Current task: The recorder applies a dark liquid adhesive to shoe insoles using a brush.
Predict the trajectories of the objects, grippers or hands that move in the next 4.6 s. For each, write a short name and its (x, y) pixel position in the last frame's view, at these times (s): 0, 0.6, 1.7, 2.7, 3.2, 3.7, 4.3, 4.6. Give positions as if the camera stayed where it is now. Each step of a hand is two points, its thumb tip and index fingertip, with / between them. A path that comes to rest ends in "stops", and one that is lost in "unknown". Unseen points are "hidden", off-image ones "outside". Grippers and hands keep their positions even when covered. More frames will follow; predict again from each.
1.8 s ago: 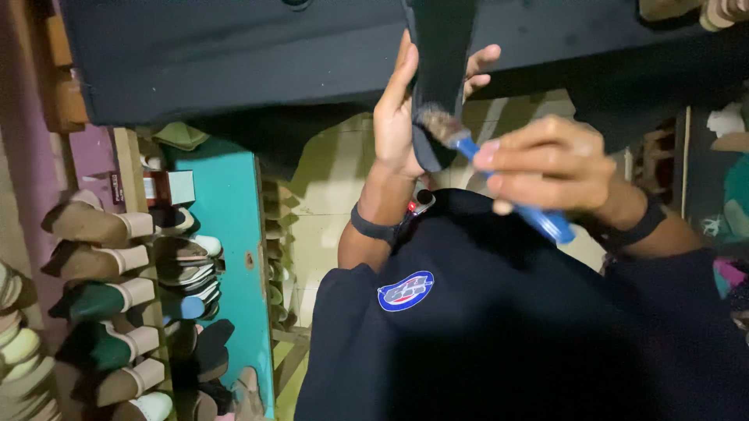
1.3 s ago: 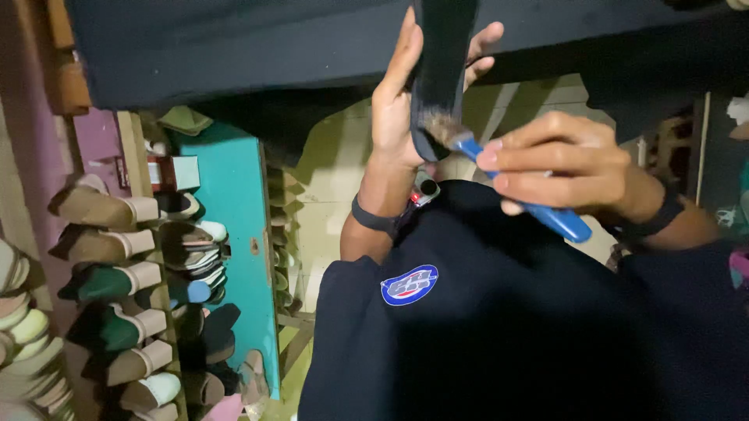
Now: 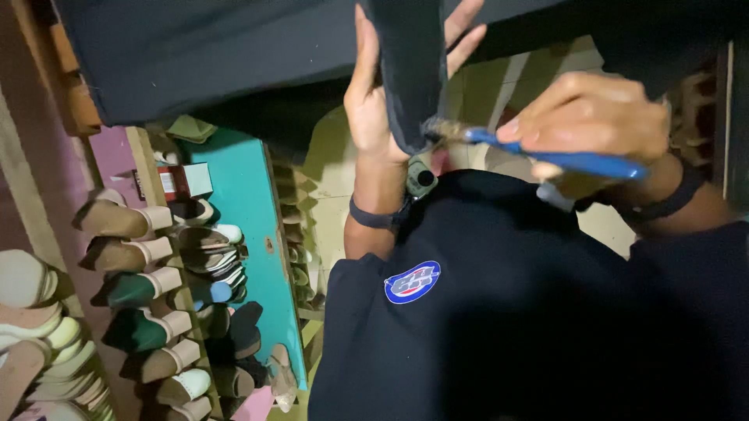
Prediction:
dark grey insole: (412, 53) (432, 57) (428, 70) (446, 57) (495, 74) (574, 59) outside outside
blue-handled brush: (532, 150) (539, 132) (533, 133) (527, 171) (579, 129) (717, 48) (701, 71) (723, 36)
left hand: (363, 31)/outside (385, 32)/outside (389, 45)/(441, 5) (409, 50)/outside (439, 105)/(471, 53) (511, 53)/(597, 69) outside outside
right hand: (522, 183)/(524, 155) (530, 152)/(542, 122) (528, 148)/(549, 118) (534, 184)/(534, 157) (610, 143)/(611, 105) outside outside outside

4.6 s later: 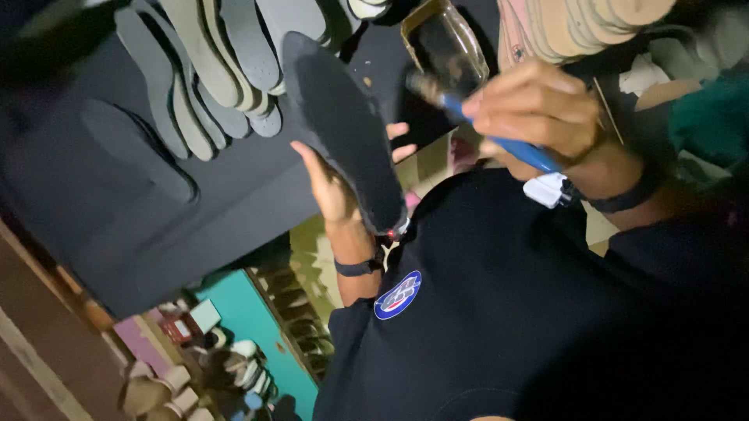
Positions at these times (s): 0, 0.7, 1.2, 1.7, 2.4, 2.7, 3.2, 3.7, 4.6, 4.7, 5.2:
dark grey insole: (344, 131) (250, 142) (258, 145) (272, 187) (732, 64) outside outside outside outside outside hidden
blue-handled brush: (489, 126) (431, 52) (488, 2) stops
left hand: (294, 146)/(368, 106) (191, 158)/(238, 99) (192, 147)/(248, 89) (202, 175)/(251, 121) outside outside outside outside outside outside outside
right hand: (478, 157)/(486, 139) (403, 65)/(383, 58) (369, 168)/(357, 138) (349, 283)/(316, 221) (610, 242)/(741, 167) outside unknown

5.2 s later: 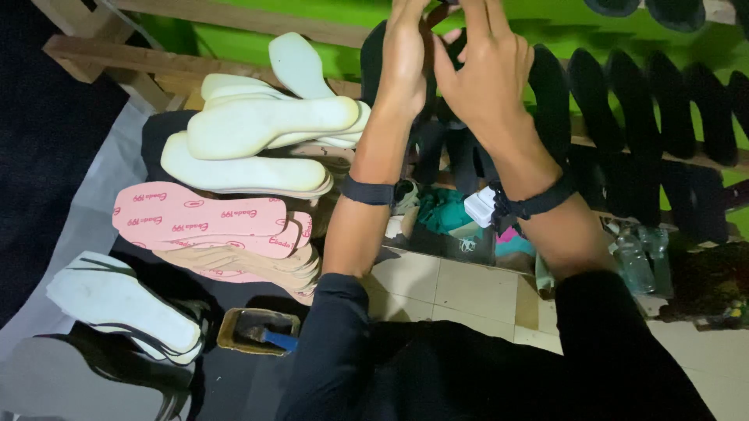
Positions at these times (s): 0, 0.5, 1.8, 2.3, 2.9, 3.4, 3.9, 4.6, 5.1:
right hand: (437, 38)/outside (433, 48)/outside (366, 337)/(353, 332) outside outside outside outside outside outside

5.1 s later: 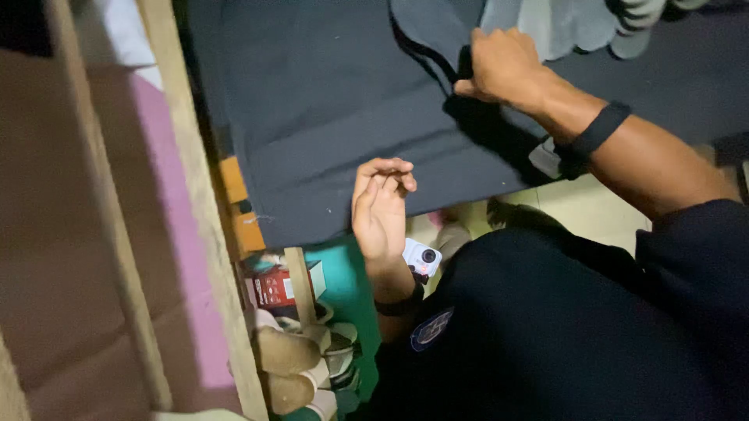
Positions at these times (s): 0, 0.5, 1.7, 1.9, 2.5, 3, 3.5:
dark grey insole: (438, 28) (480, 90) (664, 209) (673, 218) outside outside outside
left hand: (372, 183)/(388, 164) (492, 175)/(494, 133) outside outside outside outside outside
right hand: (461, 90)/(488, 50) (574, 169)/(598, 127) outside outside outside outside outside

